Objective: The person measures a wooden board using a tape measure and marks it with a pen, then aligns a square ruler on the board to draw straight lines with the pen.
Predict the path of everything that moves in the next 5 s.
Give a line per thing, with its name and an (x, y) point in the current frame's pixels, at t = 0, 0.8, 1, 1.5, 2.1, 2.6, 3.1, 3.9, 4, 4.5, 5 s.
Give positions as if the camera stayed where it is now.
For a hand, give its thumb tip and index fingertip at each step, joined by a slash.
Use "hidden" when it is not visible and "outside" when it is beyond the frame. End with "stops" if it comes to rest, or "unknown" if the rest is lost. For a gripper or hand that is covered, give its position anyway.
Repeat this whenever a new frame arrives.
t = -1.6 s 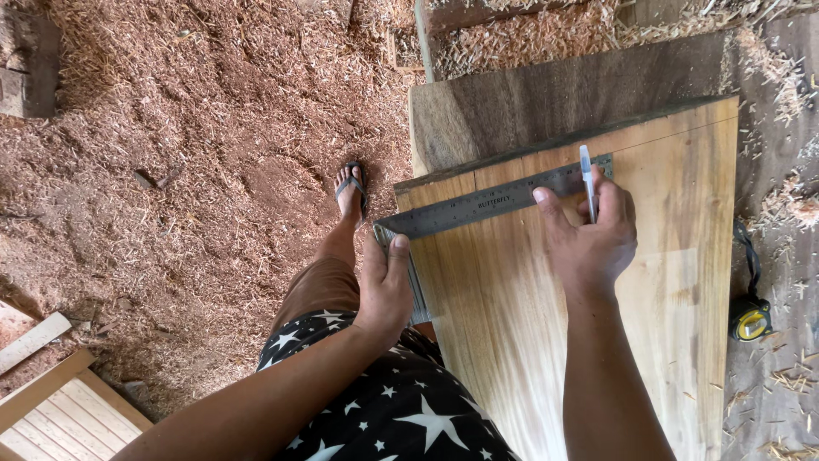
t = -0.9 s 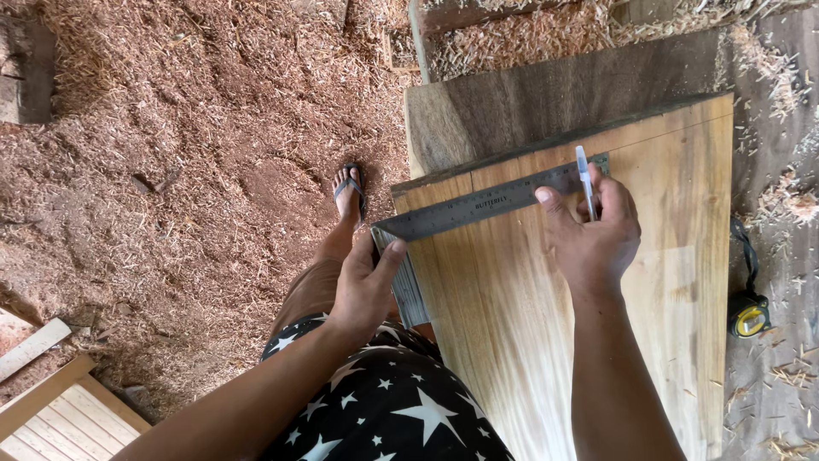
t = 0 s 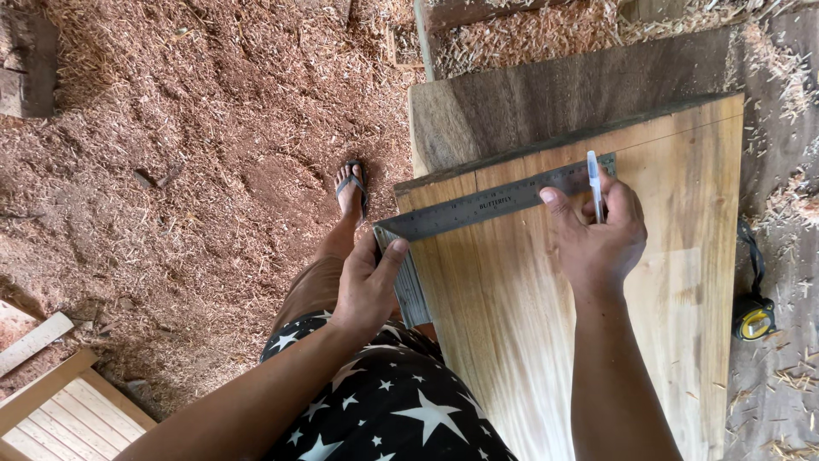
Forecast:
metal try square: (490, 202) (490, 203) (491, 203) (491, 202) (489, 199) (488, 205) (543, 188) (441, 216) (550, 186) (485, 203) (495, 199)
white ballpoint pen: (596, 186) (596, 185) (597, 185) (592, 184) (592, 183) (670, 158) (464, 196) (487, 185) (457, 195) (577, 171) (678, 149)
left hand: (402, 243)/(409, 241) (401, 241)/(405, 249) (402, 242)/(404, 252) (404, 240)/(403, 232) (519, 278)/(541, 231) (520, 278)/(539, 235) (509, 292)/(526, 252) (519, 292)/(542, 246) (515, 292)/(542, 248) (525, 277)/(540, 235) (529, 277)/(538, 235)
right hand: (543, 192)/(589, 178) (541, 191)/(588, 178) (543, 192)/(588, 179) (544, 191)/(593, 174) (546, 192)/(595, 173) (621, 181)/(617, 176) (438, 207)/(431, 196) (463, 196)/(457, 192) (434, 213)/(429, 203) (546, 182)/(540, 178) (650, 156)/(642, 153)

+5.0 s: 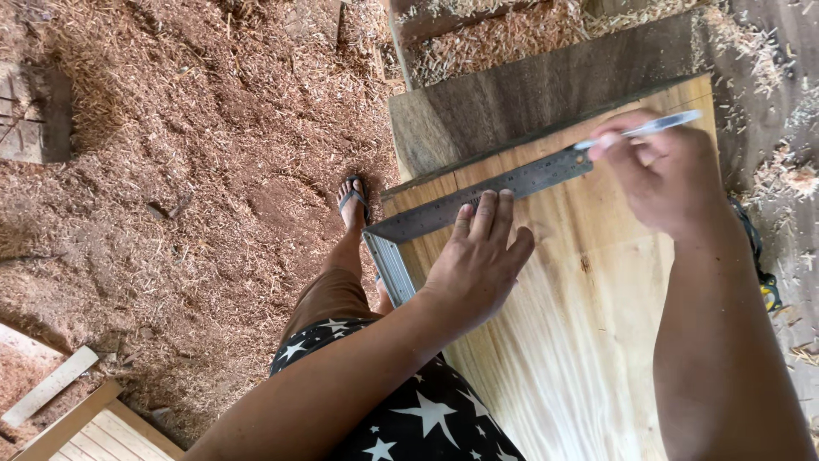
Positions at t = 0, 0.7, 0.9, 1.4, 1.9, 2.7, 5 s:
metal try square: (473, 196) (472, 210) (472, 216) (562, 353) (611, 362) (798, 414) (798, 414)
white ballpoint pen: (639, 131) (573, 177) (575, 185) (495, 390) (569, 421) outside hidden
light wooden board: (582, 305) (582, 305) (582, 305) (582, 305) (582, 305) (596, 331) (701, 418)
left hand: (515, 269)/(520, 227) (408, 255)/(387, 216) (390, 271)/(390, 258) (483, 381)/(481, 355) (439, 309)/(437, 297) (401, 193)/(404, 204) (597, 283)/(625, 223)
right hand: (613, 140)/(606, 138) (562, 184)/(580, 169) (558, 200)/(578, 183) (476, 408)/(503, 379) (547, 431)/(576, 421) outside unknown

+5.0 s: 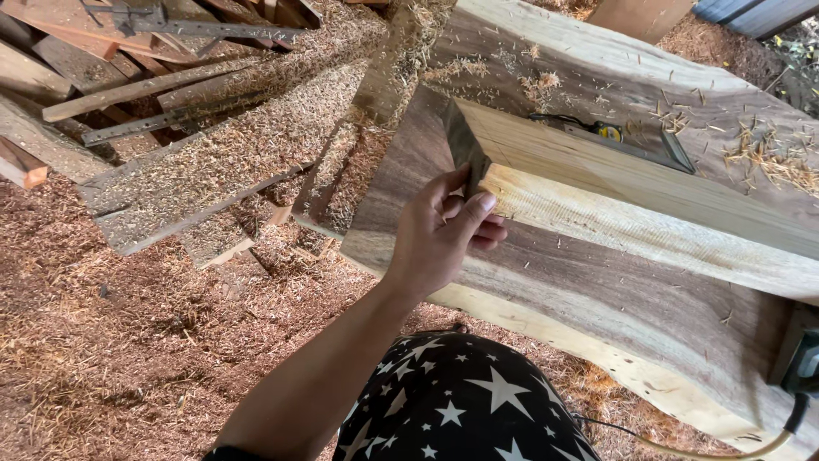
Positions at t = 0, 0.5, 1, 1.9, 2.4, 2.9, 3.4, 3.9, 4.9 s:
light wooden board: (640, 205) (639, 206) (639, 209) (544, 244) (557, 244) stops
left hand: (484, 197)/(477, 174) (483, 199)/(476, 175) (475, 209)/(473, 186) (395, 275)/(372, 266) (386, 276)/(376, 269) stops

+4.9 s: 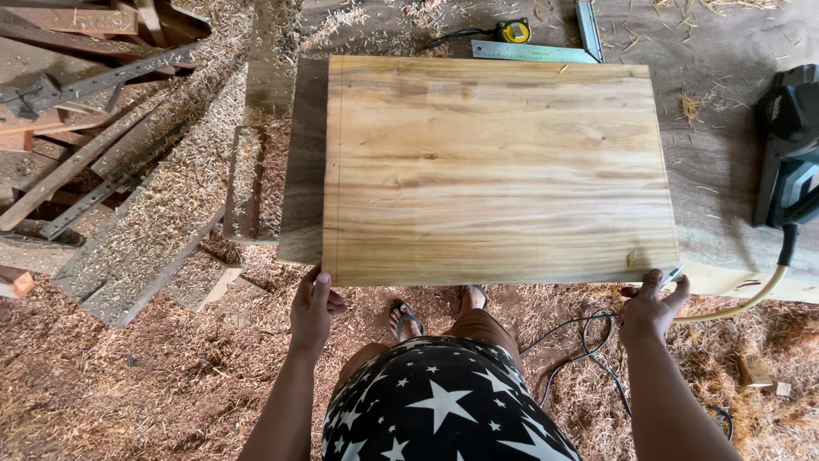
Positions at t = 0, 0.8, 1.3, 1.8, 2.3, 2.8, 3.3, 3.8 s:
white ballpoint pen: (669, 277) (671, 277) (672, 277) (672, 276) (672, 277) (673, 278) (678, 278) (752, 259)
left hand: (324, 274)/(324, 264) (324, 275)/(327, 265) (324, 275)/(326, 266) (332, 272)/(311, 257) (370, 285)/(341, 273) (369, 286)/(341, 276) (371, 284)/(352, 275) (443, 233)/(436, 228)
right hand: (658, 272)/(685, 276) (660, 272)/(684, 276) (662, 272)/(687, 275) (663, 272)/(685, 276) (662, 273)/(684, 277) (659, 272)/(687, 277) (660, 272)/(689, 276) (706, 270)/(744, 266)

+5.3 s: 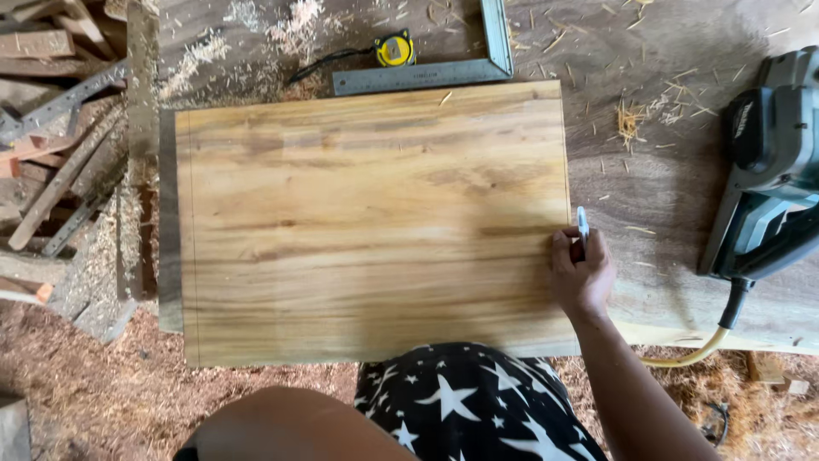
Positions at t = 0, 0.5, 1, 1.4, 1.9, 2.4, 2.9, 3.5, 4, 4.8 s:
left hand: outside (434, 254)/(437, 252) (366, 287)/(348, 264) stops

